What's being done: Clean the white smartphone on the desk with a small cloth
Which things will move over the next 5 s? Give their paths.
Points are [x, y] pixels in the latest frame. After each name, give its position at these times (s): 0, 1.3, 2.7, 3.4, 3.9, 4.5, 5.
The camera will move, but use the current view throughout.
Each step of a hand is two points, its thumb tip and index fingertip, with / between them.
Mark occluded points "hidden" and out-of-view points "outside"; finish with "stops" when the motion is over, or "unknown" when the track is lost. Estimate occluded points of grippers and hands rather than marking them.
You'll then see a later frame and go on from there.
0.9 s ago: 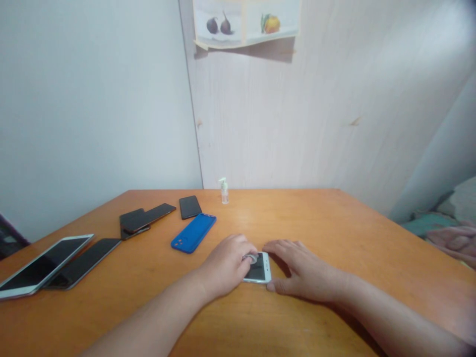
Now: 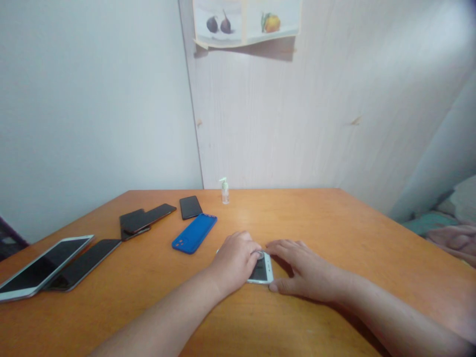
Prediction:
small white cloth: [260, 255] [253, 264] [245, 271] [230, 255] [227, 251] [230, 264] [221, 257]
white smartphone: [257, 269] [256, 270] [252, 270] [243, 269] stops
left hand: [260, 256]/[262, 262] [254, 266]/[259, 269] [240, 274]/[246, 275] [229, 257]/[232, 258] [225, 253]/[228, 256] [225, 266]/[230, 266] [218, 263]/[221, 264]

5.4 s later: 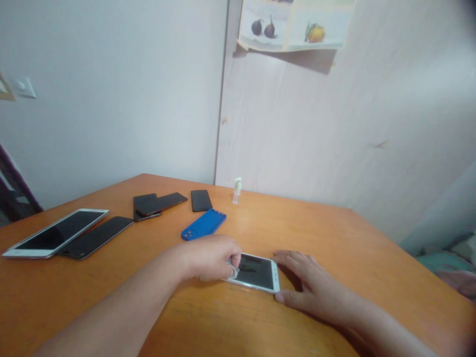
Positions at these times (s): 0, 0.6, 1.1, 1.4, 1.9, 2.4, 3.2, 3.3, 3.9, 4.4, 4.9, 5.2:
small white cloth: [234, 270] [237, 263] [235, 247] [243, 260] [240, 251] [244, 253] [233, 243] [237, 247] [248, 261] [249, 265] [246, 255] [244, 250]
white smartphone: [251, 272] [251, 269] [251, 257] [255, 260] stops
left hand: [229, 276]/[233, 276] [232, 264]/[236, 265] [232, 246]/[233, 247] [240, 261]/[240, 261] [239, 253]/[238, 254] [241, 255]/[242, 256] [235, 244]/[234, 247] [236, 247]/[237, 249] [248, 261]/[248, 264] [248, 265]/[249, 267] [250, 261]/[251, 264] [244, 253]/[245, 256]
right hand: [280, 300]/[271, 262] [278, 297]/[272, 254] [268, 292]/[274, 260] [267, 290]/[275, 266] [266, 289]/[278, 265] [267, 285]/[278, 267] stops

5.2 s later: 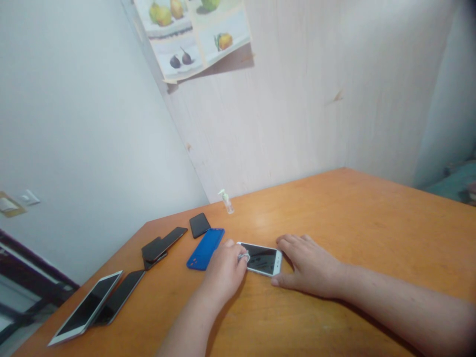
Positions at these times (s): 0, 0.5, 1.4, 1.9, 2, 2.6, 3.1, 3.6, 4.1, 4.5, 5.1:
small white cloth: [245, 256] [245, 254] [243, 248] [249, 249] [254, 251] [246, 247] [252, 250] [262, 252] [272, 257] [272, 266] [257, 265]
white smartphone: [258, 259] [258, 259] [258, 259] [258, 259] [260, 259] [258, 258] [259, 259] [263, 261] [268, 263] [265, 256] [260, 258]
left hand: [246, 258]/[248, 260] [246, 256]/[250, 258] [244, 247]/[247, 248] [248, 248]/[252, 246] [252, 249]/[256, 248] [245, 248]/[251, 244] [247, 253]/[256, 246] [256, 255]/[264, 247] [262, 259]/[272, 250] [262, 265]/[272, 258] [253, 267]/[263, 263]

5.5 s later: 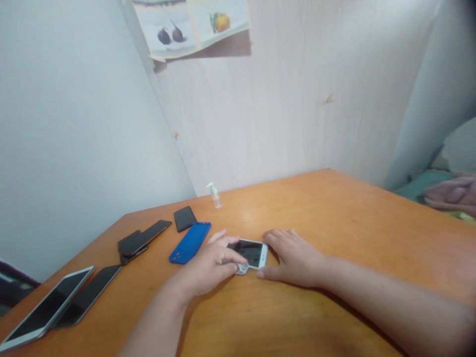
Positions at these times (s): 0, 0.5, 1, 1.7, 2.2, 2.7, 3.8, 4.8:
small white cloth: [242, 268] [230, 262] [222, 249] [223, 245] [224, 248] [222, 238] [230, 253] hidden
left hand: [237, 271]/[248, 266] [227, 263]/[235, 260] [222, 250]/[223, 254] [222, 246]/[222, 250] [225, 246]/[223, 251] [220, 239]/[222, 241] [231, 255]/[235, 258] [238, 255]/[245, 256]

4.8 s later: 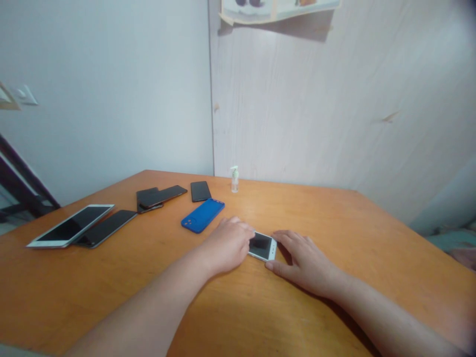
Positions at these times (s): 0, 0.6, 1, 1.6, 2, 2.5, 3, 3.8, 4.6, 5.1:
white smartphone: [257, 245] [261, 246] [265, 248] [264, 247] [267, 249] [266, 250] [267, 250] [258, 245] [264, 248] [263, 247]
left hand: [248, 240]/[253, 244] [262, 254]/[265, 241] [271, 261]/[272, 242] [277, 264]/[275, 242] [279, 271]/[275, 246] [280, 280]/[279, 251] [280, 282]/[277, 251] [266, 262]/[259, 234] [273, 280]/[270, 240] [270, 281]/[270, 241]

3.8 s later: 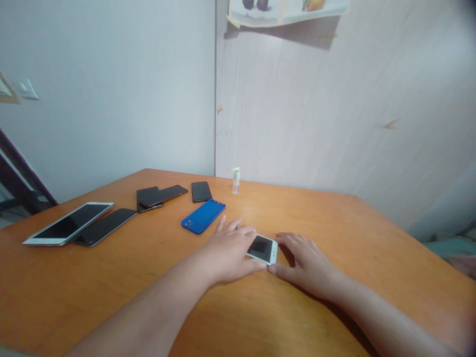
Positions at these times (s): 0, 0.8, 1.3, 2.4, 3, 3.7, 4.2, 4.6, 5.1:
small white cloth: hidden hidden hidden [260, 245] [253, 246] [240, 238] [239, 237] [245, 242] [238, 226]
left hand: [267, 265]/[260, 237] [274, 284]/[272, 244] [271, 286]/[271, 244] [260, 286]/[262, 249] [258, 283]/[258, 252] [251, 268]/[242, 254] [251, 269]/[244, 251] [254, 272]/[247, 255] [251, 257]/[243, 233]

